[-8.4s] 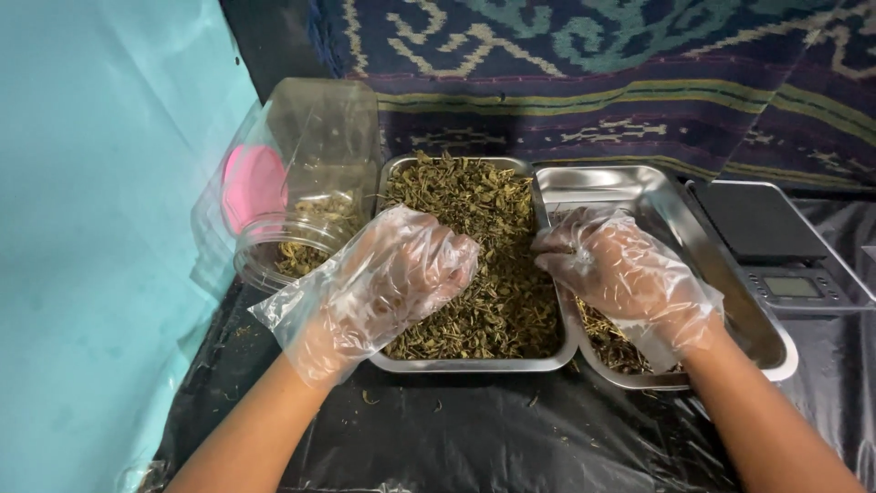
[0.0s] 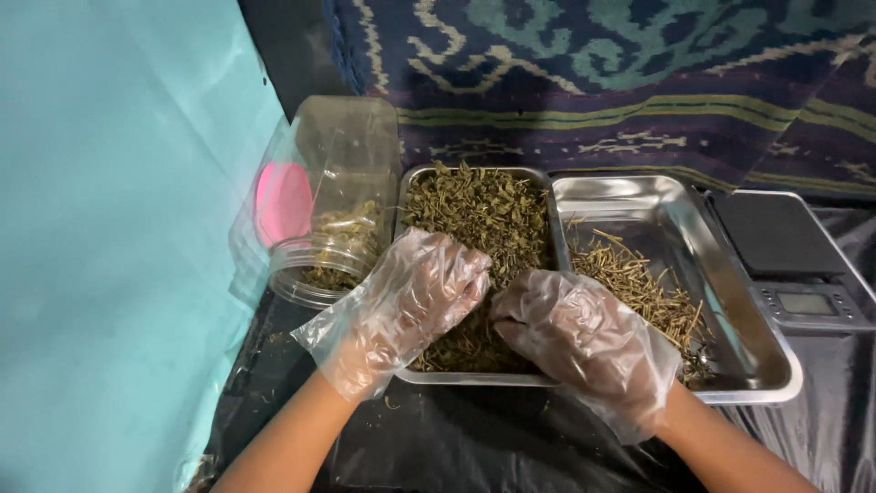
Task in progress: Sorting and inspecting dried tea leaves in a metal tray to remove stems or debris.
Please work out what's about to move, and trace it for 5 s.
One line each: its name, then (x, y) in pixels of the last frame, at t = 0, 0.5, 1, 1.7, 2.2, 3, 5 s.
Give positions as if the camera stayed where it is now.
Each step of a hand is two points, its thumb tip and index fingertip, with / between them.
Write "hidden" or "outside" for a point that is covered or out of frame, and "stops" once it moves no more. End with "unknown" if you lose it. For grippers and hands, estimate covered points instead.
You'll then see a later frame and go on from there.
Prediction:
left hand: (473, 281)/(478, 273) (439, 274)/(458, 262) (464, 300)/(476, 286) (456, 317)/(465, 315) (410, 303)/(441, 269) (514, 334)/(517, 317) (337, 317)/(356, 302)
right hand: (550, 286)/(515, 295) (572, 298)/(535, 288) (531, 340)/(521, 320) (649, 236)/(572, 284) (606, 302)/(596, 279) (600, 322)/(552, 301) (690, 187)/(628, 249)

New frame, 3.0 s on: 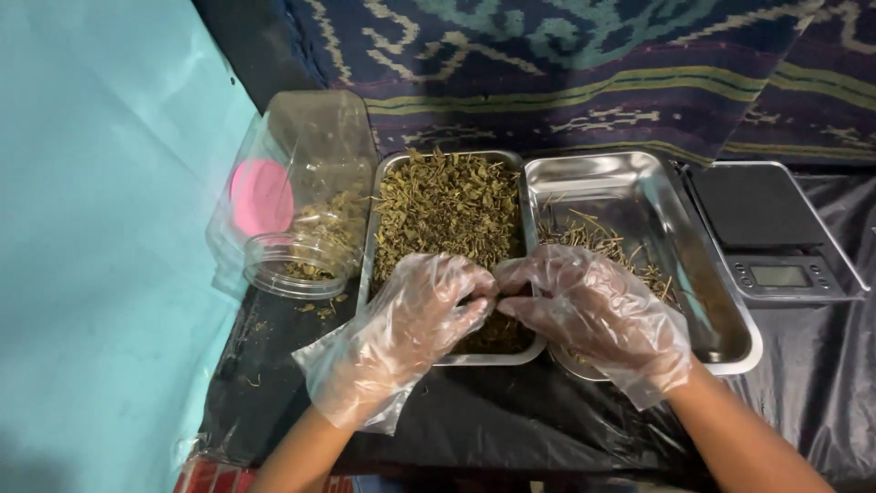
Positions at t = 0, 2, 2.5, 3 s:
left hand: (479, 311)/(480, 295) (309, 300)/(318, 287) (419, 313)/(417, 297) (322, 289)/(317, 302)
right hand: (545, 299)/(506, 279) (644, 160)/(567, 227) (653, 163)/(564, 217) (662, 181)/(573, 212)

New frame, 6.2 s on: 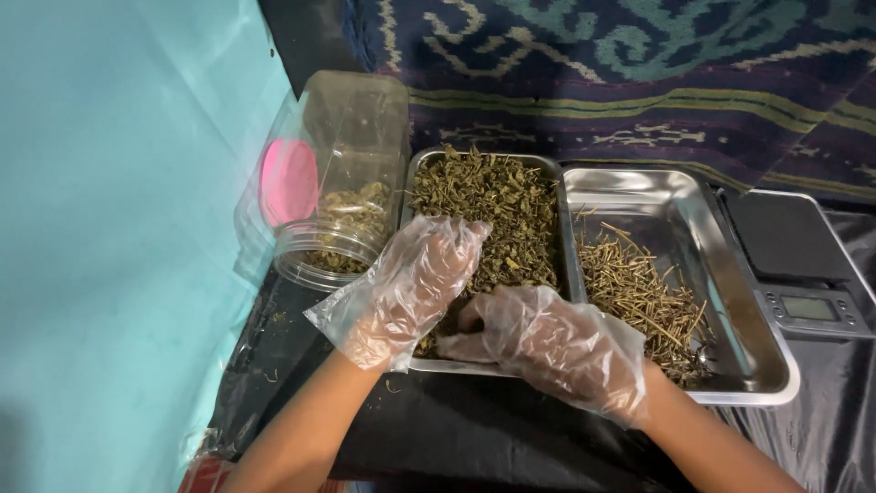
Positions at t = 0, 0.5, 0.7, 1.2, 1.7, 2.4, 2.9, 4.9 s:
left hand: (446, 245)/(477, 236) (454, 242)/(472, 237) (468, 257)/(466, 233) (456, 245)/(469, 236) (461, 247)/(463, 228) (419, 230)/(478, 234) (423, 220)/(495, 232) (494, 279)/(523, 269)
right hand: (540, 292)/(480, 302) (534, 300)/(501, 268) (507, 329)/(486, 293) (640, 317)/(566, 253) (559, 287)/(542, 260) (550, 239)/(506, 240) (569, 247)/(505, 262) (567, 271)/(531, 281)

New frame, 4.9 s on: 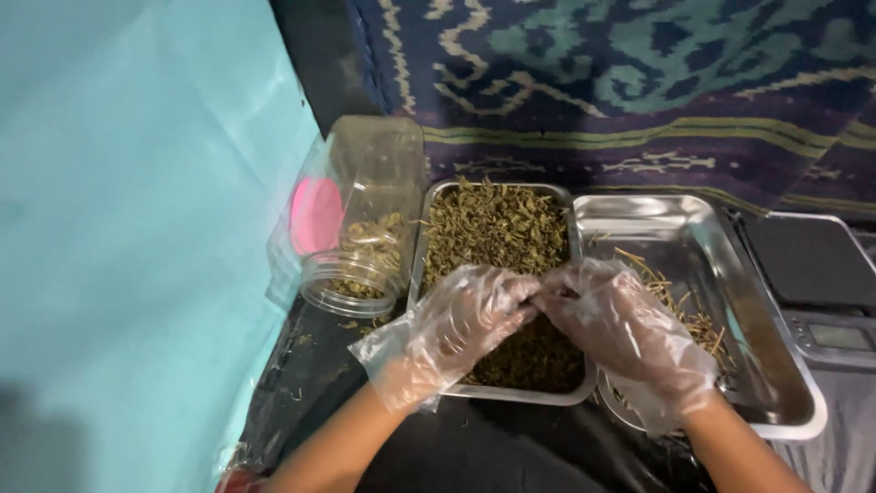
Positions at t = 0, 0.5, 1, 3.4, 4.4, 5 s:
left hand: (503, 300)/(530, 290) (386, 341)/(392, 328) (394, 335)/(413, 335) (352, 329)/(368, 329) (483, 267)/(482, 241) (475, 278)/(493, 259)
right hand: (575, 292)/(539, 301) (595, 271)/(553, 275) (615, 267)/(580, 278) (597, 282)/(570, 282) (553, 277)/(505, 269) (608, 335)/(554, 276)

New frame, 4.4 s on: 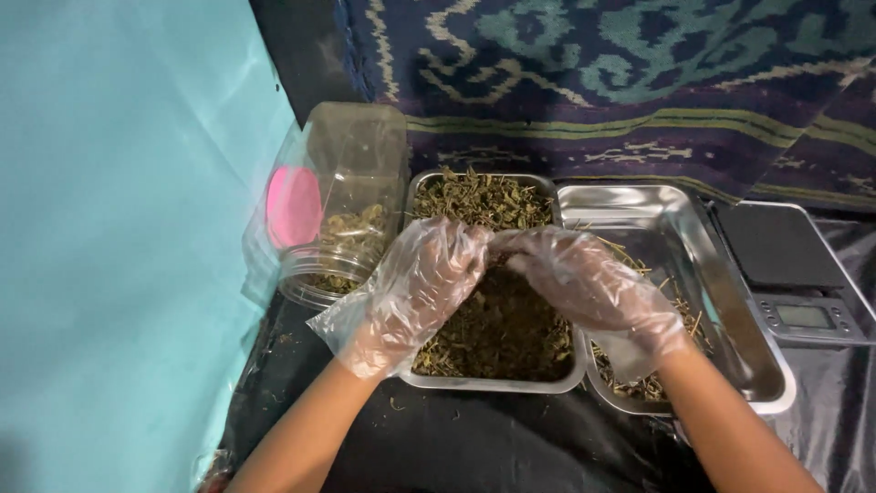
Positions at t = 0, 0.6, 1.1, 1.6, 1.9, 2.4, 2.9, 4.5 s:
left hand: (470, 259)/(469, 232) (458, 270)/(477, 251) (473, 266)/(483, 249) (468, 270)/(475, 253) (500, 286)/(510, 264) (494, 269)/(503, 262) (487, 276)/(498, 260) (514, 281)/(514, 263)
right hand: (538, 268)/(492, 260) (600, 326)/(545, 267) (559, 279)/(532, 276) (533, 311)/(513, 299) (588, 275)/(546, 278) (654, 235)/(609, 218) (538, 308)/(532, 308) (549, 283)/(536, 279)

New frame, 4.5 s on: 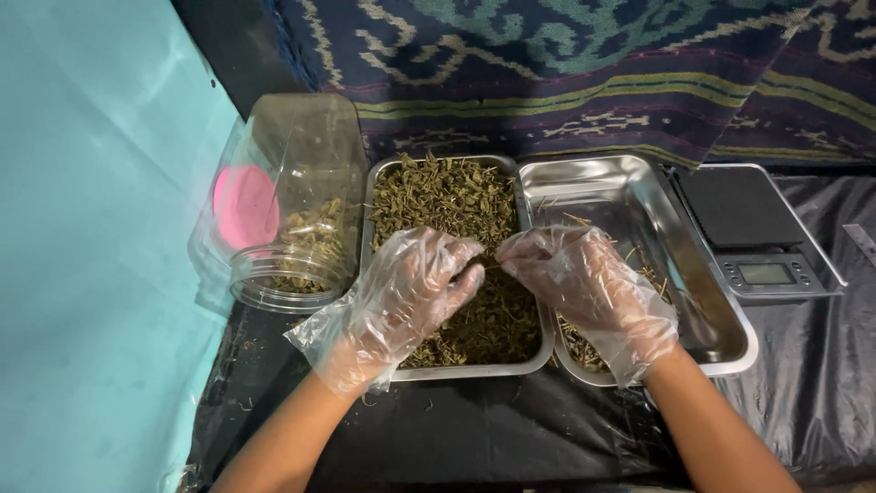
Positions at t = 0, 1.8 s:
left hand: (475, 266)/(475, 247) (470, 275)/(475, 266)
right hand: (511, 265)/(499, 262) (532, 258)/(520, 243)

